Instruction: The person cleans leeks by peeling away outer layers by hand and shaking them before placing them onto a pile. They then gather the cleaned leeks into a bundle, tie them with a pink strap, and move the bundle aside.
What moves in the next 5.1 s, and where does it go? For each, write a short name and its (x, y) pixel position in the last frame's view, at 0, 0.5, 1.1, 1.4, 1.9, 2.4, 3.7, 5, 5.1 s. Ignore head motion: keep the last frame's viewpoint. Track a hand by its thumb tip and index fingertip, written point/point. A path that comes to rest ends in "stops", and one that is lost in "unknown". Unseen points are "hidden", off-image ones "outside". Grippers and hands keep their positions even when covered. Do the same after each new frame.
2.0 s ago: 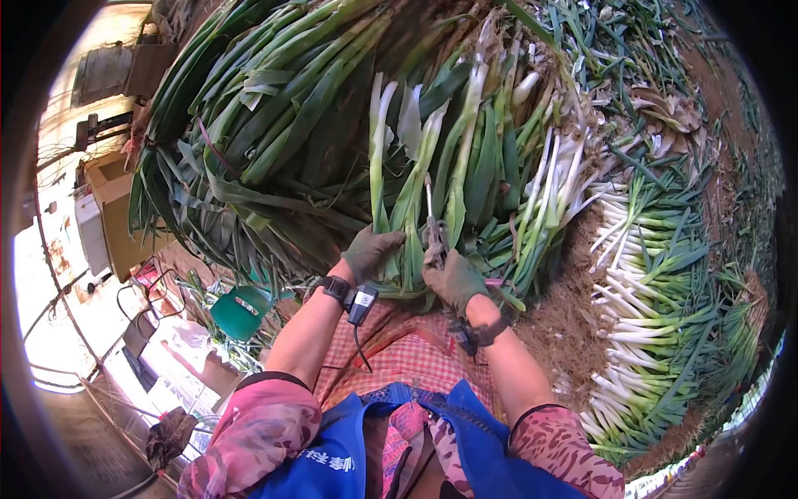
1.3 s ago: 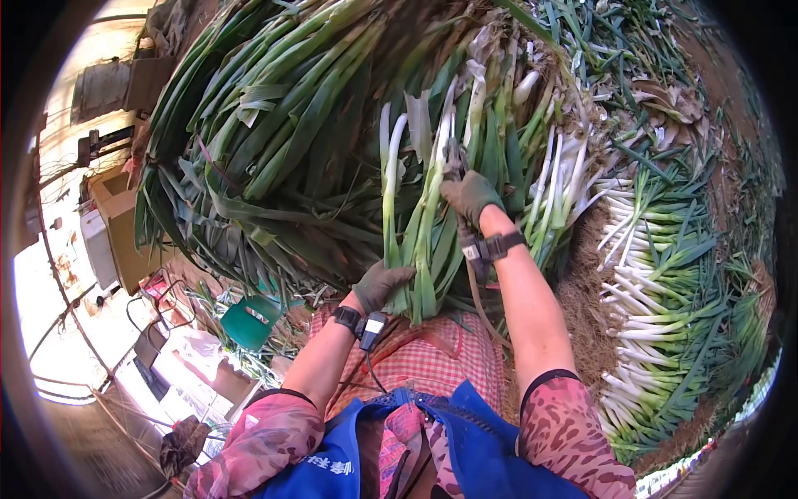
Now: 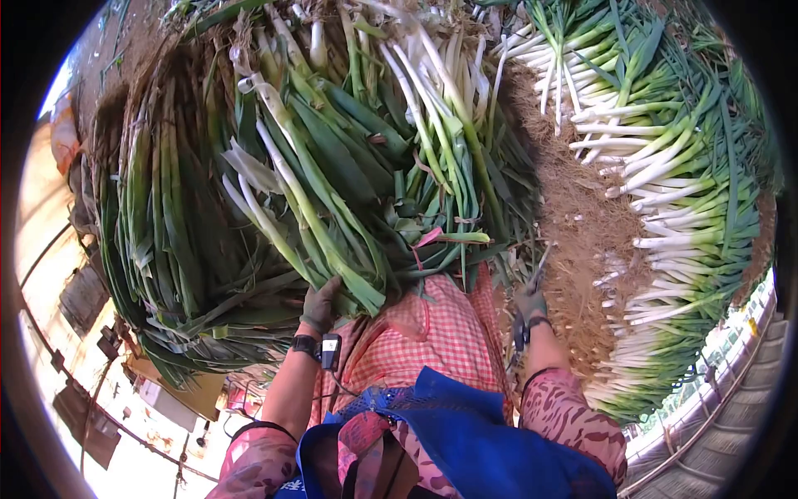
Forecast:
pair of peeled leeks: (274, 237) (251, 259) (209, 322) (177, 351) (195, 427) (233, 474) hidden hidden hidden
handful of leeks with loose skins: (318, 218) (309, 232) (302, 182) (348, 135) (342, 220) hidden hidden hidden hidden
long knife with orange handle: hidden hidden hidden hidden hidden hidden (126, 279) (302, 335) (300, 332)
large leek bundle with pink tie: (168, 225) (168, 225) (168, 225) (168, 225) (168, 225) (168, 225) (168, 225) (200, 265) (209, 262)
pink strap: (152, 307) (152, 307) (152, 307) (152, 307) (152, 307) (152, 307) (152, 307) (192, 322) (199, 318)
left hand: (336, 278)/(341, 270) (304, 316)/(305, 308) (257, 375)/(264, 369) (216, 396)/(229, 389) (227, 439)/(228, 430) (248, 472)/(256, 472) (199, 362)/(195, 346) (220, 342)/(240, 336) (226, 334)/(246, 330)
right hand: (515, 295)/(526, 294) (495, 257)/(495, 253) (313, 217)/(327, 186) (371, 199)/(387, 170) (350, 280)/(358, 259) (365, 298)/(382, 283) (170, 331)/(172, 329) (280, 319)/(279, 312) (278, 316)/(277, 308)

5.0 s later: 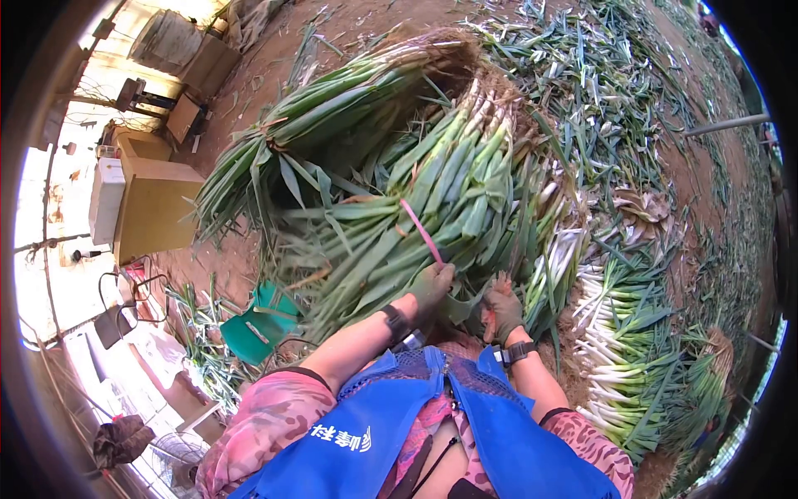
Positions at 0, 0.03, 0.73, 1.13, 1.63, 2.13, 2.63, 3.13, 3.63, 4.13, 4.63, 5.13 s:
long knife with orange handle: (491, 312) (492, 310) (485, 229) (488, 228) (498, 227) (518, 284) (475, 346) (482, 340) (505, 331) (486, 320) (427, 290) (417, 274)
large leek bundle with pink tie: (424, 206) (424, 211) (464, 209) stops
large leek bundle with red tie: (318, 110) (318, 110) (320, 111) (323, 111) (355, 165) (358, 174) stops
pink strap: (420, 230) (418, 233) (416, 237) (416, 237) (416, 237) (445, 259) (434, 259) (435, 262) (420, 245) (221, 283) (339, 152) (347, 170)
red-orange strap: (268, 135) (268, 135) (269, 126) (268, 138) (360, 202) (371, 214) (371, 214) (371, 214) (371, 214) (371, 214) (359, 200) (353, 203)
left hand: (452, 267)/(452, 277) (449, 267)/(449, 277) (272, 130)/(262, 133) (277, 131)/(283, 128) (377, 202)/(384, 206) (431, 240)/(426, 221) (442, 267)/(434, 253) (433, 264)/(430, 257) (416, 251)/(412, 249) (140, 291)/(144, 304) (303, 188)/(312, 171) (341, 206)/(342, 200)
right hand: (486, 294)/(490, 291) (488, 292)/(492, 288) (476, 222)/(479, 221) (474, 224)/(475, 222) (485, 231)/(487, 232) (508, 352)/(505, 346) (504, 419)/(497, 411) (503, 405)/(493, 394) (517, 394)/(506, 390) (508, 386)/(504, 364) (462, 352)/(452, 340) (430, 304)/(432, 309)

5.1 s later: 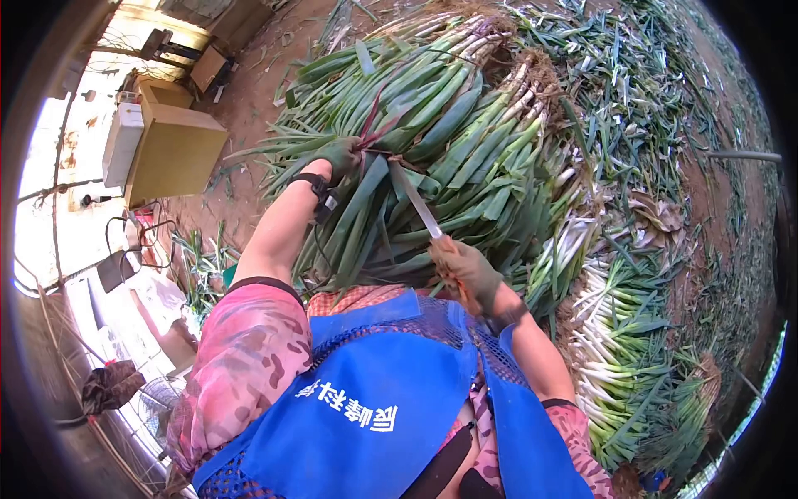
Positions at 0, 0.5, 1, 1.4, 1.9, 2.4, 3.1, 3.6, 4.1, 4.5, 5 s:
long knife with orange handle: (429, 222) (541, 218) (542, 151) (534, 149) (531, 159) (576, 125) (471, 58) (515, 56) (547, 225) (533, 368) (527, 372)
pink strap: (372, 121) (85, 147) (380, 87) (355, 82) (357, 84) (360, 84) (352, 84) (353, 88) (352, 83) (385, 112) (431, 150)
red-orange strap: (374, 150) (101, 143) (424, 116) (424, 123) (424, 125) (424, 123) (422, 128) (420, 129) (416, 129) (391, 123) (490, 205)
left hand: (361, 154)/(362, 148) (130, 128)/(122, 138) (410, 115)/(403, 97) (412, 125)/(400, 103) (417, 131)/(401, 104) (417, 130)/(401, 104) (421, 132)/(401, 105) (418, 128)/(402, 105) (407, 122)/(400, 105) (381, 111)/(385, 104) (414, 158)/(420, 143)
right hand: (438, 253)/(439, 259) (532, 275)/(522, 268) (535, 162)/(531, 168) (526, 169)/(522, 178) (523, 186)/(520, 190) (539, 167)/(541, 167) (467, 64)/(460, 70) (497, 96)/(498, 101) (527, 267)/(526, 272) (505, 387)/(501, 394) (517, 378)/(514, 381)

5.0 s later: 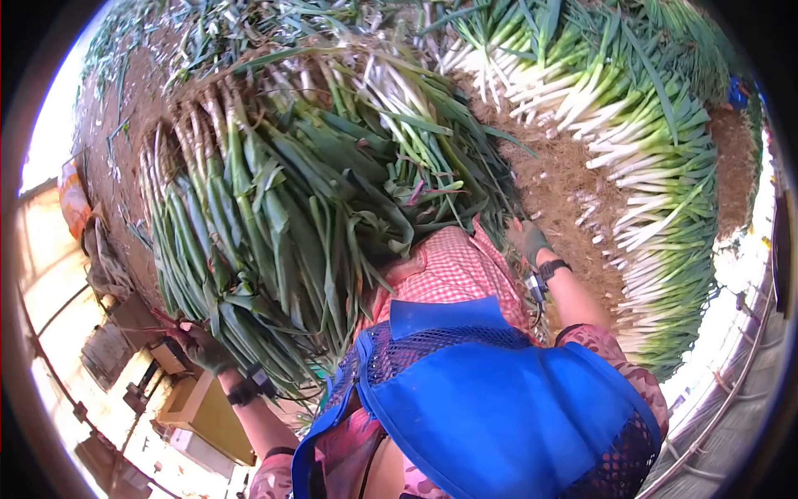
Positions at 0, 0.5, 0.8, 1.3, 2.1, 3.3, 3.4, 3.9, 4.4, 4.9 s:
long knife with orange handle: (511, 215) hidden hidden hidden (563, 331) hidden hidden hidden hidden hidden
pink strap: (168, 324) (368, 145) (322, 62) hidden hidden (420, 268) (412, 256) (324, 168) hidden hidden
red-orange strap: (175, 331) (350, 112) (328, 53) hidden hidden (438, 253) (434, 235) (309, 167) hidden hidden
left hand: (183, 324)/(176, 313) (352, 137)/(349, 130) (317, 81)/(308, 78) (327, 76)/(328, 76) (319, 116)/(320, 112) (430, 273)/(432, 262) (425, 259)/(427, 249) (288, 147)/(276, 142) (406, 178)/(397, 160) (423, 199)/(416, 187)
right hand: (510, 232)/(514, 235) (539, 273)/(543, 275) (513, 282)/(516, 279) (492, 272)/(497, 274) (549, 332)/(543, 337) (559, 282)/(573, 285) (552, 261)/(561, 258) (471, 151)/(472, 140) (491, 253)/(492, 253) (512, 235)/(512, 232)

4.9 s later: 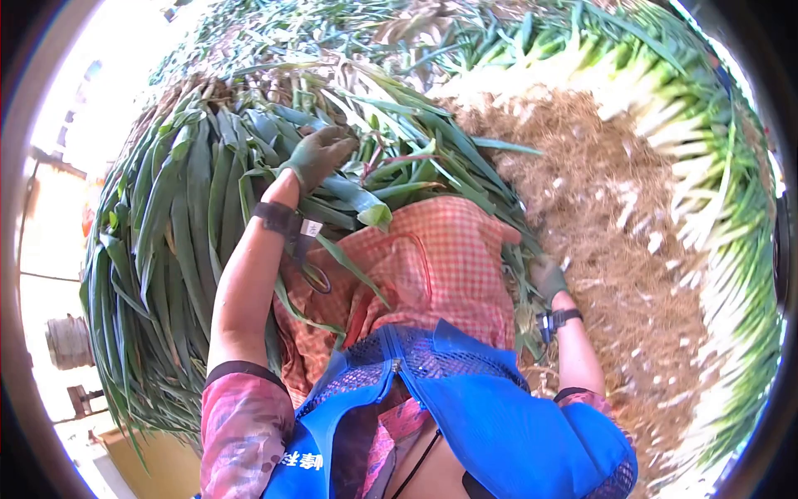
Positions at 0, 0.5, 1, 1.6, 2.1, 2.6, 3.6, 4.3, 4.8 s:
bunch of three rooted leeks: hidden (395, 105) (380, 108) (375, 92) (396, 52) (478, 62) (418, 105) (408, 142) (374, 169)
left hand: (355, 142)/(351, 136) (362, 98)/(346, 110) (359, 102)/(343, 109) (360, 91)/(361, 98) (369, 51)/(379, 57) (329, 106)/(328, 103) (413, 111)/(396, 89) (436, 208)/(458, 173) (386, 153)/(387, 141)
right hand: (530, 264)/(530, 263) (446, 105)/(449, 100) (382, 93)/(391, 80) (381, 101)/(389, 100) (409, 76)/(399, 77) (467, 67)/(460, 67) (420, 122)/(433, 106) (369, 61)/(338, 55) unknown

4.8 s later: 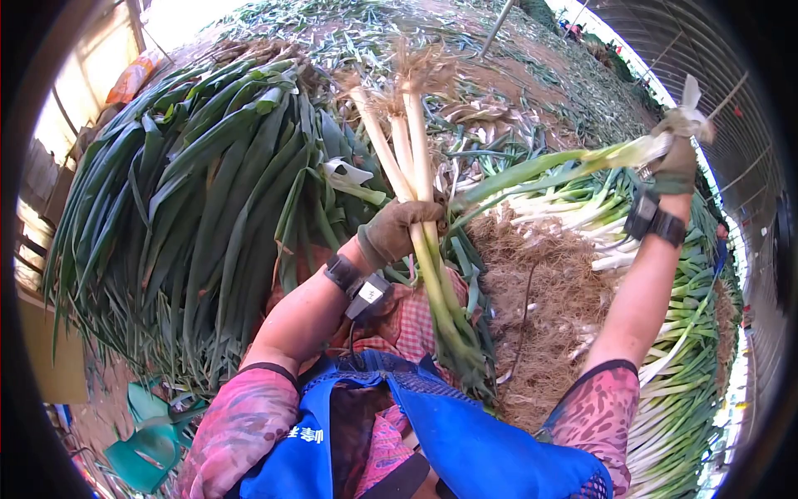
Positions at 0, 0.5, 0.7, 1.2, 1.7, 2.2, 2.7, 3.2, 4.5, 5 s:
bunch of three rooted leeks: (421, 231) (391, 225) (395, 221) (482, 242) (689, 203) hidden hidden hidden hidden hidden
leek outer leaf: (598, 158) (515, 382) (522, 252) hidden hidden hidden hidden hidden hidden hidden
bunch of unpeeled rooted leeks: hidden hidden hidden hidden hidden hidden (448, 200) (417, 182) (427, 146) (431, 139)
left hand: (436, 224)/(440, 215) (401, 207)/(402, 209) (404, 207)/(405, 207) (491, 250)/(502, 242) (508, 202)/(507, 176) (455, 234)/(455, 234) (423, 201)/(420, 200) (407, 180)/(401, 178) (423, 149)/(422, 151) (442, 146)/(440, 146)
right hand: (667, 116)/(660, 115) (522, 368)/(529, 359) (524, 184)/(524, 172) (469, 206)/(467, 197) (745, 282)/(750, 281) (640, 298)/(634, 303) (620, 236)/(636, 237) (414, 178)/(419, 186) (440, 157)/(440, 151) (448, 154)/(441, 155)

